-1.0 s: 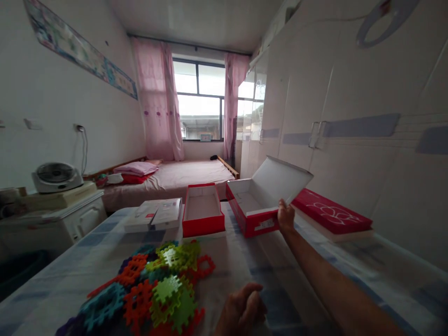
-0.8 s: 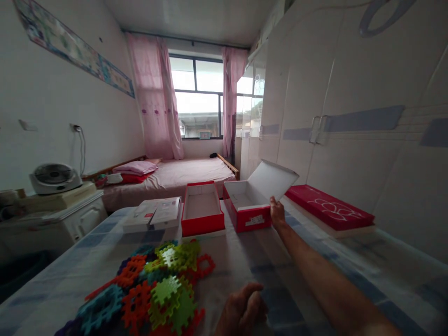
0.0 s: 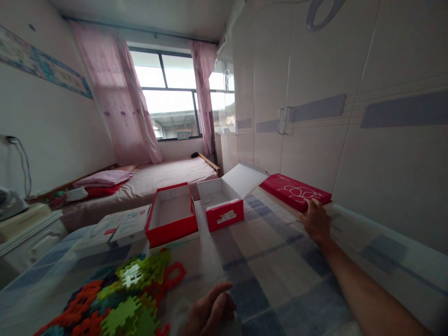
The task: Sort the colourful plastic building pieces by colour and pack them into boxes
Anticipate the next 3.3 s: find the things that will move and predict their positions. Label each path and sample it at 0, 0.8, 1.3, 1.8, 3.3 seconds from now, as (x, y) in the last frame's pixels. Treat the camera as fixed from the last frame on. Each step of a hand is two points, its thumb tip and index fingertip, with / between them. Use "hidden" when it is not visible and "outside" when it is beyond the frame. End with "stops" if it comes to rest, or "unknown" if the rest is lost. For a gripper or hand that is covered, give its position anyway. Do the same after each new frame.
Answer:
long flat red box lid: (294, 191) (291, 188) (292, 190) (294, 194) (262, 210)
right hand: (302, 211)/(306, 199) (310, 202)/(318, 193) (305, 203)/(310, 194) (315, 203)/(315, 206) (309, 226)/(315, 226)

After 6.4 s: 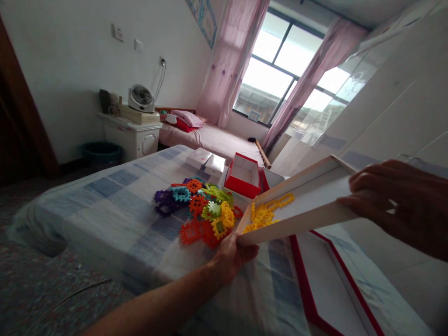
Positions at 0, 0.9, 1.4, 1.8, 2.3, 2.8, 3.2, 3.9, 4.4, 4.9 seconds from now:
long flat red box lid: (329, 285) (329, 285) (329, 285) (329, 285) (329, 285) (329, 285) (340, 287) (320, 230) stops
shallow beige box tray: (298, 201) (287, 194) (377, 241) (374, 247) (371, 251) (351, 247) stops
left hand: (237, 231)/(245, 230) (242, 235)/(255, 239) (266, 225)/(273, 227) (281, 233)/(278, 244) (280, 238)/(275, 252) (279, 239)/(274, 253) (279, 240)/(276, 254) (275, 240)/(270, 255) (275, 242)/(273, 256) (284, 253)/(287, 258)
right hand: (342, 199)/(348, 198) (310, 162)/(330, 176) unknown

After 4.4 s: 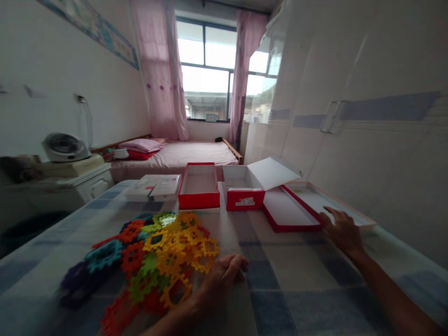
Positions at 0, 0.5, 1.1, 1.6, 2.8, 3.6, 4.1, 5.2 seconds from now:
pile of colourful plastic building pieces: (150, 259) (150, 259) (156, 263) (161, 261) (164, 263) (165, 262) (162, 263) (177, 263)
left hand: (242, 256)/(249, 272) (246, 274)/(255, 276) (99, 242)/(108, 237) (142, 229)/(142, 219) (192, 241)/(206, 230) (191, 243)/(202, 226) (191, 240)/(197, 216) (157, 214)/(155, 213)
right hand: (324, 213)/(324, 208) (243, 233)/(240, 221) (192, 298)/(193, 245) (189, 303)/(187, 251) (199, 287)/(198, 241) (195, 293)/(193, 249) (196, 281)/(193, 250) (215, 281)/(213, 237)

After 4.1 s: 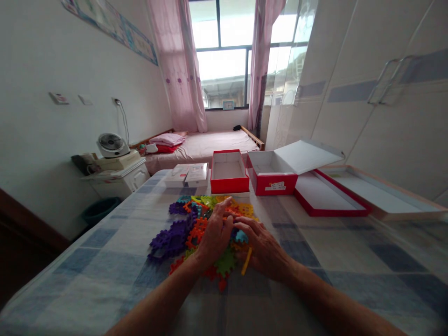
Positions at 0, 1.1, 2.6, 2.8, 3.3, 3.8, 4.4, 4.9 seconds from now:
pile of colourful plastic building pieces: (206, 235) (216, 237) (222, 238) (224, 238) (230, 242) (229, 241) (240, 241) (244, 246)
left hand: (230, 218)/(233, 197) (194, 196)/(191, 196) (228, 200)/(226, 200) (240, 206)/(235, 200) (225, 222)/(222, 204) (186, 269)/(174, 225) (233, 241)/(228, 209) (274, 245)/(267, 200)
right hand: (238, 252)/(233, 225) (255, 254)/(248, 216) (268, 227)/(267, 211) (270, 229)/(267, 212) (270, 226)/(269, 211) stops

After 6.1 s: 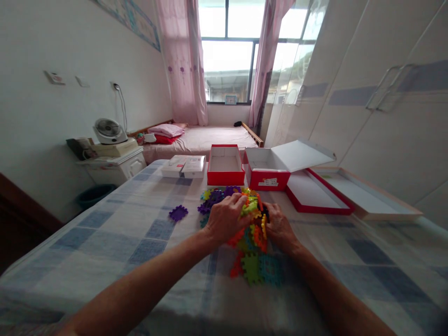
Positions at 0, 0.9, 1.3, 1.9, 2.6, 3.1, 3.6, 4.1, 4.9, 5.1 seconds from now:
left hand: (251, 216)/(248, 200) (225, 201)/(221, 192) (215, 194)/(214, 187) (194, 189)/(200, 185) (214, 195)/(217, 191) (214, 194)/(219, 191) (213, 193)/(219, 196) (207, 191)/(213, 194) stops
right hand: (263, 217)/(259, 204) (270, 220)/(264, 205) (252, 270)/(238, 245) (209, 223)/(205, 209) (266, 204)/(266, 197) (231, 194)/(232, 185) (264, 203)/(260, 201) (265, 204)/(259, 197) (268, 208)/(268, 198) (268, 210)/(267, 201)

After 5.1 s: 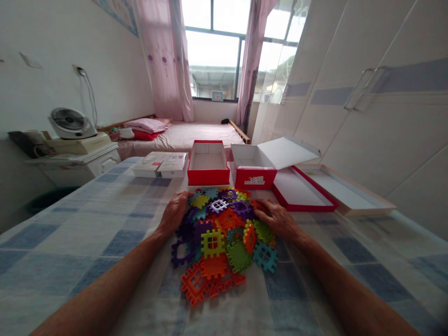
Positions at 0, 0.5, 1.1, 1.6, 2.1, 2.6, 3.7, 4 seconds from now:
orange plastic building piece: (258, 204) (258, 204) (265, 208) (261, 209) (278, 207) (336, 238) stops
right hand: (255, 211)/(254, 202) (261, 210)/(259, 196) (266, 208)/(264, 203) (264, 206)/(261, 207) (277, 204)/(273, 203) (330, 220)/(329, 215) (244, 219)/(236, 213) (235, 227)/(232, 208)

